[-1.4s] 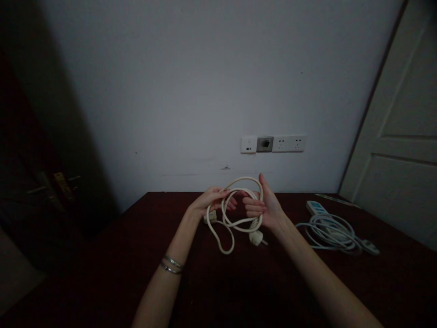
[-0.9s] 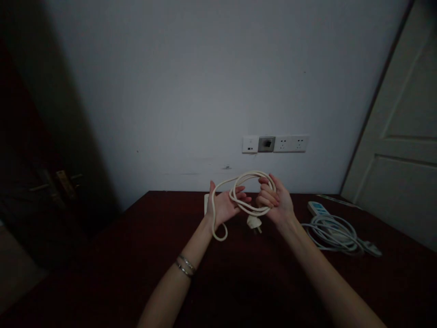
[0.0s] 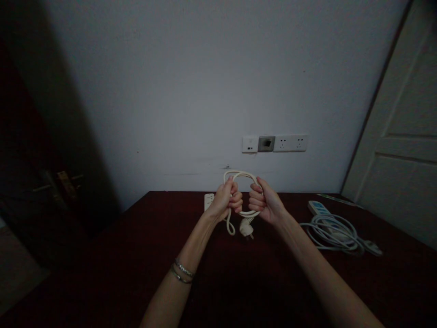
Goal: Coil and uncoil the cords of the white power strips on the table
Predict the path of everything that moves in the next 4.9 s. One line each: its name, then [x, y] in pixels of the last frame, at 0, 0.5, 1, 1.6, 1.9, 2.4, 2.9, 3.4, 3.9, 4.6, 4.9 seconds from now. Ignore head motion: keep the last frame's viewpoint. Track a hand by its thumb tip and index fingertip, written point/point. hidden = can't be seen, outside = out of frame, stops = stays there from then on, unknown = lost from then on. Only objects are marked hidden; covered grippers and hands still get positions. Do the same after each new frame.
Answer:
cream-white power strip with cord and plug: [239, 200] [236, 200] [237, 207] [235, 207] [228, 199] [228, 200] [228, 201] [232, 204] [231, 209] [240, 208] [233, 213]
left hand: [234, 176]/[233, 193] [226, 186]/[238, 191] [232, 187]/[225, 166] [233, 185]/[231, 191] [216, 171]/[216, 182] [215, 173]/[214, 186] [220, 171]/[219, 190] [225, 178]/[233, 186] [226, 204]/[230, 189] [235, 193]/[235, 165] [236, 194]/[239, 192]
right hand: [254, 177]/[260, 193] [260, 176]/[263, 192] [249, 179]/[253, 192] [245, 190]/[247, 194] [234, 197]/[237, 193] [248, 181]/[241, 183] [240, 188]/[238, 197] [250, 183]/[247, 194] [247, 189]/[252, 198] [242, 199]/[242, 197] [244, 207]/[240, 202]

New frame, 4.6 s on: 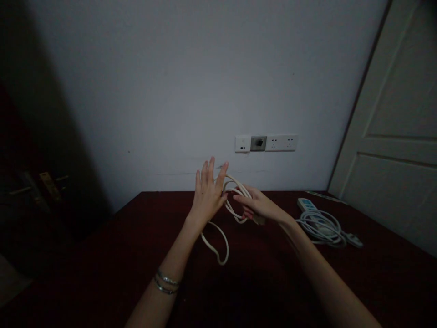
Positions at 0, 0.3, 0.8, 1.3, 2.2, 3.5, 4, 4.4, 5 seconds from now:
cream-white power strip with cord and plug: [231, 206] [224, 211] [224, 215] [227, 210] [228, 200] [231, 190] [230, 191] [227, 203] [230, 210]
left hand: [226, 192]/[226, 164] [228, 193]/[230, 191] [231, 194]/[227, 201] [226, 181]/[221, 194] [228, 188]/[225, 193] [223, 183]/[216, 184] [233, 190]/[237, 191] [230, 197]/[228, 202] [233, 207]/[233, 206]
right hand: [233, 197]/[233, 195] [235, 204]/[231, 200] [231, 191]/[235, 199] [237, 181]/[244, 197] [252, 176]/[252, 191] [251, 172]/[249, 183] [256, 175]/[253, 189] [242, 195]/[236, 193] [231, 195]/[229, 196]

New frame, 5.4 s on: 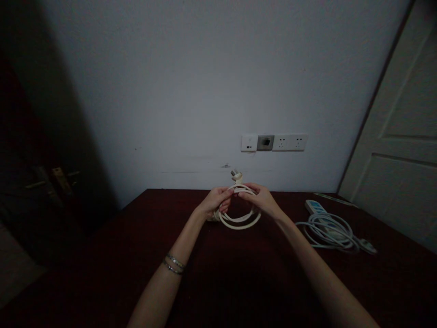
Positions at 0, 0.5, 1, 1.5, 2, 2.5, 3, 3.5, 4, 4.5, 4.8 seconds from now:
cream-white power strip with cord and plug: [235, 206] [228, 198] [230, 199] [234, 214] [230, 212] [220, 205] [218, 203] [218, 206] [217, 208] [220, 198] [221, 193]
left hand: [235, 191]/[234, 198] [223, 180]/[222, 192] [224, 181]/[228, 191] [245, 201]/[237, 207] [229, 185]/[229, 201] [220, 187]/[219, 198] [212, 195]/[213, 199] [209, 208]/[212, 205] [209, 212]/[210, 210] [214, 203]/[216, 196] [212, 182]/[217, 189]
right hand: [238, 195]/[237, 189] [247, 182]/[244, 189] [249, 183]/[253, 203] [240, 190]/[244, 182] [232, 198]/[231, 196] [227, 193]/[231, 191] [226, 194]/[229, 197] [225, 201]/[227, 205] [224, 200]/[227, 201] [225, 191]/[228, 189] [223, 186]/[227, 180]

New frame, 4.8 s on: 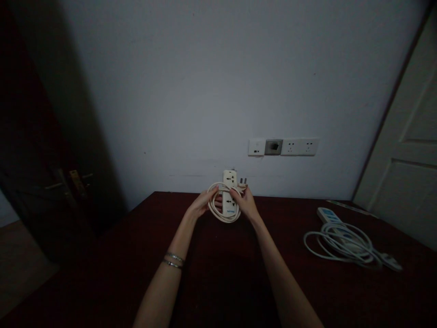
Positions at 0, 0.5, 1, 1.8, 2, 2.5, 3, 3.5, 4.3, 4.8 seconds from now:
cream-white power strip with cord and plug: [228, 198] [226, 198] [226, 200] [225, 202] [226, 202] [226, 203] [226, 204] [226, 206] [231, 207] [232, 203]
left hand: [219, 187]/[224, 194] [223, 187]/[224, 189] [227, 190]/[222, 184] [224, 189]/[224, 188] [224, 188]/[224, 187] [225, 189]/[226, 190] [225, 192]/[226, 192] [227, 193]/[227, 192] [227, 203]/[233, 196] [226, 201]/[230, 191]
right hand: [231, 191]/[235, 185] [233, 188]/[237, 186] [232, 187]/[237, 186] [232, 192]/[235, 183] [233, 194]/[236, 183] [248, 182]/[233, 183] [240, 189]/[232, 189] [234, 208]/[228, 197] [241, 205]/[237, 192] [244, 197]/[238, 189]

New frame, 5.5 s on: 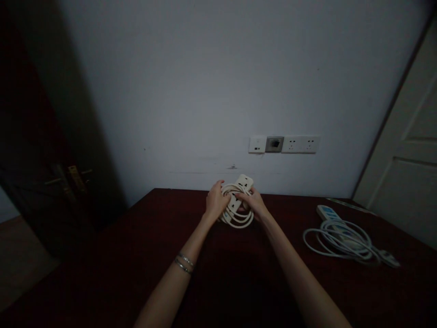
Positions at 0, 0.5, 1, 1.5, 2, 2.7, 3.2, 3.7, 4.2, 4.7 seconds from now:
cream-white power strip with cord and plug: [236, 201] [237, 203] [234, 205] [238, 212] [236, 207] [232, 203] [234, 204] [234, 214] [234, 218] [233, 221]
left hand: [228, 195]/[224, 181] [229, 204]/[222, 188] [224, 199]/[231, 194] [234, 209]/[238, 197] [234, 195]/[235, 194] [232, 196]/[229, 191] [231, 198]/[233, 195] [231, 208]/[233, 207] [229, 212]/[230, 212] [229, 214]/[228, 216]
right hand: [235, 195]/[240, 189] [238, 199]/[243, 190] [238, 204]/[237, 192] [241, 204]/[238, 200] [240, 196]/[236, 193] [238, 208]/[239, 185] [247, 185]/[244, 188] [238, 207]/[240, 201] [238, 212]/[239, 207] [237, 215]/[238, 209]

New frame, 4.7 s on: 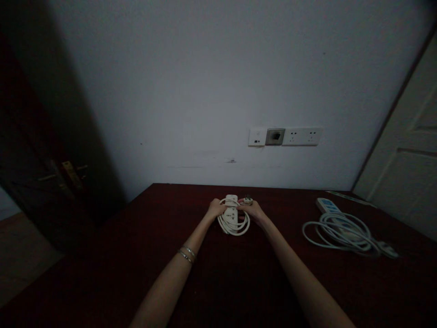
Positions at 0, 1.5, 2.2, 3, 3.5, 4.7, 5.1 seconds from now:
cream-white power strip with cord and plug: [232, 214] [233, 204] [232, 204] [229, 207] [229, 209] [226, 208] [228, 211]
left hand: [228, 207]/[227, 210] [224, 180]/[224, 193] [223, 182]/[222, 196] [216, 186]/[223, 199] [224, 188]/[222, 200] [216, 184]/[213, 198] [223, 187]/[222, 196]
right hand: [236, 208]/[237, 202] [241, 190]/[245, 202] [241, 191]/[242, 185] [229, 199]/[232, 203] [233, 216]/[234, 209] [234, 191]/[229, 201] [227, 206]/[233, 207]

